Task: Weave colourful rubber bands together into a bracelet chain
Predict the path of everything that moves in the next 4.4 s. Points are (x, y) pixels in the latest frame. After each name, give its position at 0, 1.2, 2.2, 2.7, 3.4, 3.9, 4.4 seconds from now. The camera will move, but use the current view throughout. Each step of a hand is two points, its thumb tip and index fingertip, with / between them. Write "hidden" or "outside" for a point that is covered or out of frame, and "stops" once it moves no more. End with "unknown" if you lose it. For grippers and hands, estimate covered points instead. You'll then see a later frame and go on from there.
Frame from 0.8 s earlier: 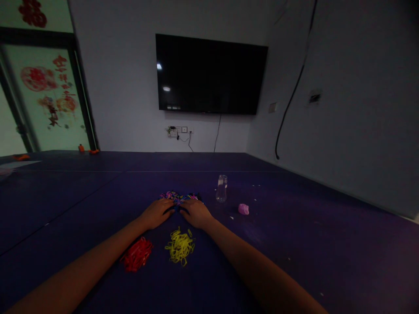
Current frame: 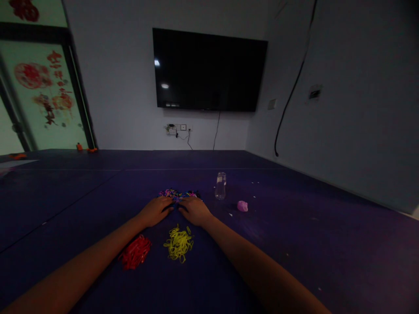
right hand: (179, 210)/(177, 206) (179, 210)/(179, 210) (180, 207)/(181, 199) (179, 208)/(179, 203) (181, 206)/(182, 199) (181, 206)/(183, 200) (181, 207)/(182, 204)

